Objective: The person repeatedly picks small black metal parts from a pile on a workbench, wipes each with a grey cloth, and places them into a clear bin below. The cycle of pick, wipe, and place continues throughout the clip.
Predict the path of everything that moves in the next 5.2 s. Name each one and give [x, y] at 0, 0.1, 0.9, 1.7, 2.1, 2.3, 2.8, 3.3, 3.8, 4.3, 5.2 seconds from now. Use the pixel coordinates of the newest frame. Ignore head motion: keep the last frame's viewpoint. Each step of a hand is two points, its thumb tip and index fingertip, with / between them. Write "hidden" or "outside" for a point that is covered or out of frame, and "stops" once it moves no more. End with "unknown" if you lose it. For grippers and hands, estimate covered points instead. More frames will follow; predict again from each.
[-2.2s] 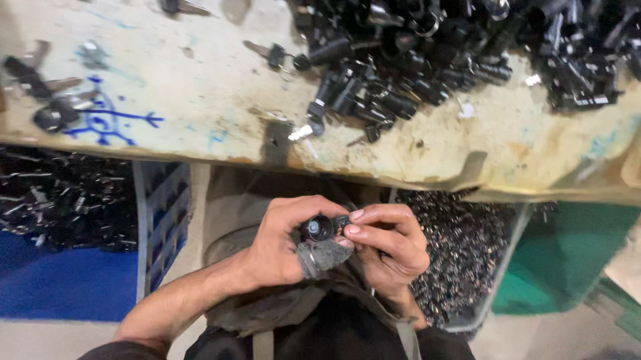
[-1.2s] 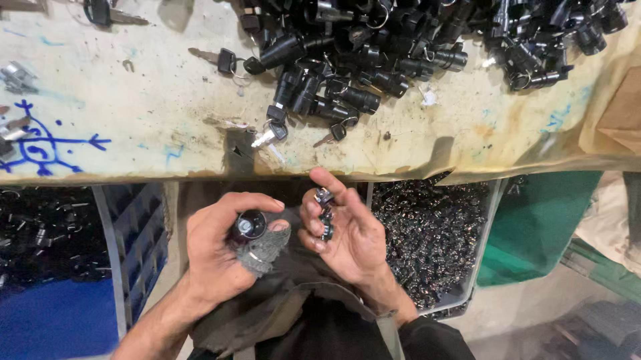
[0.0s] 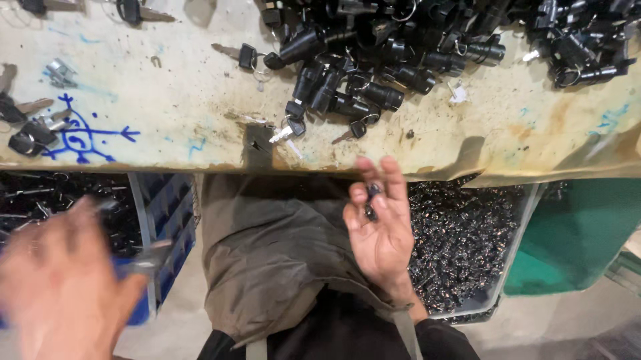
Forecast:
black lock barrel with keys: hidden hidden [253, 221] [330, 251] [303, 262] hidden hidden hidden hidden hidden hidden
black lock barrel with keys: [327, 90] [327, 90] [327, 90] [327, 90] [327, 90] [327, 90] [285, 82] [316, 242] [320, 266] hidden hidden
handful of small black switch parts: [372, 200] [345, 211] [380, 208] [345, 248] [383, 207] [395, 193] [371, 229] [366, 255] hidden hidden hidden
left hand: [164, 242]/[94, 187] [139, 236]/[85, 188] [299, 240]/[309, 199] [332, 270]/[352, 199] [294, 265]/[326, 187] [180, 245]/[110, 182] [272, 104]/[281, 74] [340, 244]/[341, 200] [302, 280]/[357, 199] [275, 195]/[251, 131] [380, 70]/[388, 56]
right hand: [379, 204]/[384, 172] [359, 213]/[339, 188] [397, 216]/[380, 197] [350, 255]/[360, 249] [330, 243]/[320, 240] [395, 208]/[411, 171] [393, 234]/[365, 216] [386, 270]/[392, 251] [329, 256]/[326, 246] [422, 164]/[453, 150] [511, 224]/[509, 206]

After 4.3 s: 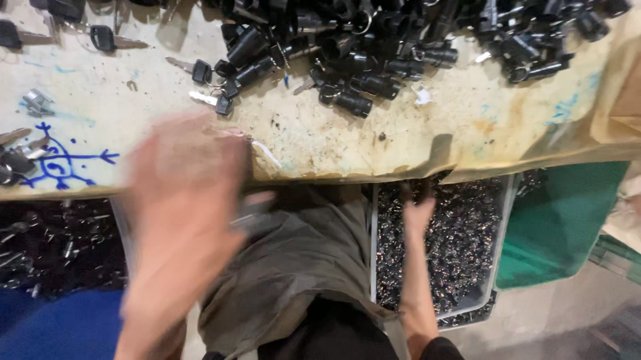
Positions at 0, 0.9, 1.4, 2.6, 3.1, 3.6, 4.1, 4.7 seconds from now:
black lock barrel with keys: hidden [323, 36] [275, 158] [313, 253] [292, 275] hidden hidden hidden
black lock barrel with keys: [352, 102] [352, 102] [352, 102] [352, 102] [352, 102] [284, 111] [280, 213] [312, 263]
handful of small black switch parts: hidden [466, 232] [418, 237] hidden hidden [346, 225] [350, 232] [339, 245]
left hand: [257, 206]/[228, 146] [345, 79]/[351, 65] [296, 197]/[296, 158] [315, 277]/[329, 207] [279, 301]/[316, 210] [262, 152]/[284, 104] [296, 236]/[293, 212] [310, 285]/[346, 197]
right hand: [400, 166]/[428, 150] [489, 215]/[485, 198] [436, 222]/[428, 209] [327, 251]/[335, 246] [302, 270]/[299, 258] [355, 213]/[331, 186] [367, 213]/[348, 195] [322, 271]/[328, 256]

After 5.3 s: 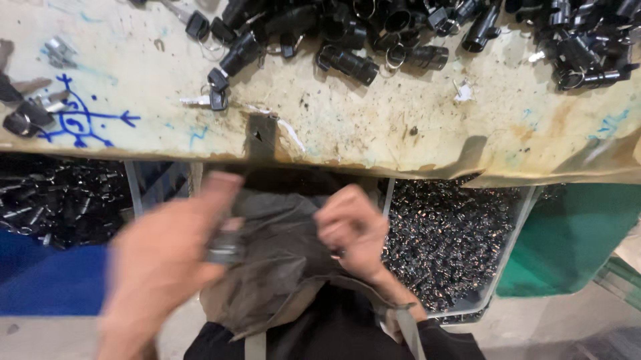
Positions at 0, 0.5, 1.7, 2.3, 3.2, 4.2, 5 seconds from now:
black lock barrel with keys: [238, 55] [231, 49] [316, 233] hidden hidden hidden hidden
black lock barrel with keys: hidden hidden hidden hidden [217, 33] [327, 269] hidden
black lock barrel with keys: hidden hidden hidden hidden [260, 61] [255, 152] [267, 124]
handful of small black switch parts: [339, 250] [363, 232] hidden hidden [369, 226] hidden [392, 233]
left hand: [229, 237]/[229, 181] [233, 66]/[238, 12] [321, 262]/[340, 182] [211, 238]/[190, 187] [216, 71]/[211, 23] [306, 279]/[363, 196] [232, 148]/[265, 103]
right hand: [332, 229]/[328, 205] [381, 211]/[353, 182] [321, 235]/[331, 225] [321, 231]/[318, 207] [384, 207]/[370, 195] [340, 260]/[337, 246] [409, 207]/[395, 183]

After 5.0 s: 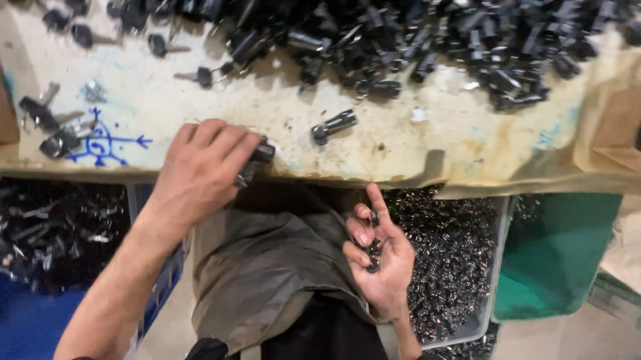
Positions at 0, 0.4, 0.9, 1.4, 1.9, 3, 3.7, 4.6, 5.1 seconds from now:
black lock barrel with keys: [257, 152] [245, 188] [310, 268] [318, 259] [311, 271] hidden hidden hidden hidden
black lock barrel with keys: [339, 123] [339, 123] [339, 123] [339, 123] [339, 123] [268, 158] [318, 248] [291, 270] hidden
handful of small black switch parts: [374, 245] [367, 249] [348, 248] [346, 254] hidden hidden [349, 228] hidden hidden
left hand: [227, 173]/[255, 133] [215, 204]/[261, 180] [323, 270]/[331, 253] [318, 263]/[328, 243] [313, 288]/[339, 217] [309, 165]/[294, 137] [336, 246]/[330, 231] [270, 284]/[307, 215] [160, 216]/[135, 174]
right hand: [387, 219]/[372, 199] [384, 228]/[366, 201] [361, 229]/[344, 215] [356, 248]/[357, 239] [319, 272]/[321, 261] [373, 211]/[359, 216] [359, 235]/[357, 219] [302, 268]/[295, 259] [343, 195]/[318, 185]

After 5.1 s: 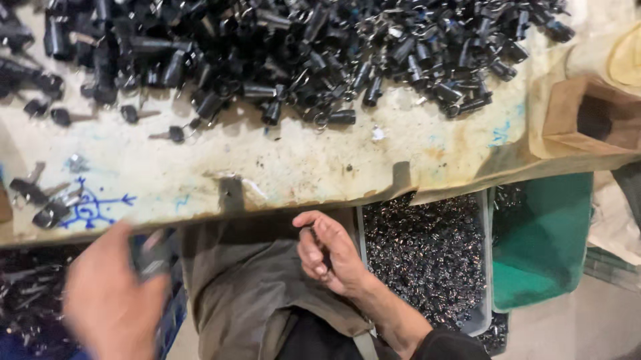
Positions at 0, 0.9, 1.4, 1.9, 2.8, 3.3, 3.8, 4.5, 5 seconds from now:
black lock barrel with keys: hidden [201, 136] [254, 228] [253, 238] [304, 269] hidden hidden hidden hidden
black lock barrel with keys: hidden hidden [188, 113] [188, 113] [188, 113] [188, 113] [193, 98] [290, 268] [299, 258]
handful of small black switch parts: hidden [330, 230] [334, 246] [336, 250] hidden hidden [343, 225] [327, 233] [310, 254]
left hand: [152, 265]/[123, 229] [205, 146]/[179, 128] [269, 204]/[269, 207] [285, 243]/[262, 230] [305, 280]/[310, 202] [172, 308]/[141, 245] [205, 121]/[202, 98] [309, 258]/[299, 249] [307, 274]/[307, 214]
right hand: [320, 217]/[296, 212] [347, 226]/[337, 222] [350, 239]/[343, 235] [352, 244]/[348, 239] [309, 267]/[313, 258] [323, 232]/[322, 215] [355, 230]/[336, 210] [339, 238]/[331, 221] [315, 265]/[321, 254]

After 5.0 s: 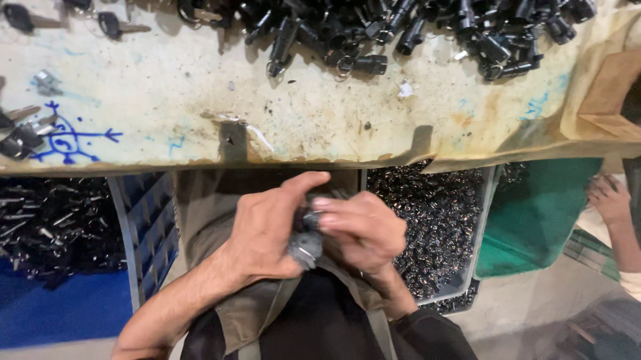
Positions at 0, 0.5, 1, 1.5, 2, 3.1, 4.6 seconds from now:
black lock barrel with keys: [306, 220] [256, 239] hidden hidden hidden hidden hidden
black lock barrel with keys: [283, 40] [283, 40] [283, 36] [238, 79] [314, 219] hidden hidden
handful of small black switch parts: [317, 216] [335, 201] [351, 188] [354, 182] [325, 219] hidden hidden
left hand: [311, 235]/[319, 173] [254, 254]/[282, 162] [301, 65]/[271, 26] [220, 72]/[234, 38] [319, 236]/[333, 171] unknown
right hand: [321, 228]/[329, 217] [288, 230]/[279, 220] [367, 189]/[339, 172] [369, 194]/[354, 166] [334, 221]/[342, 215] [399, 154]/[433, 160] [389, 213]/[380, 206]

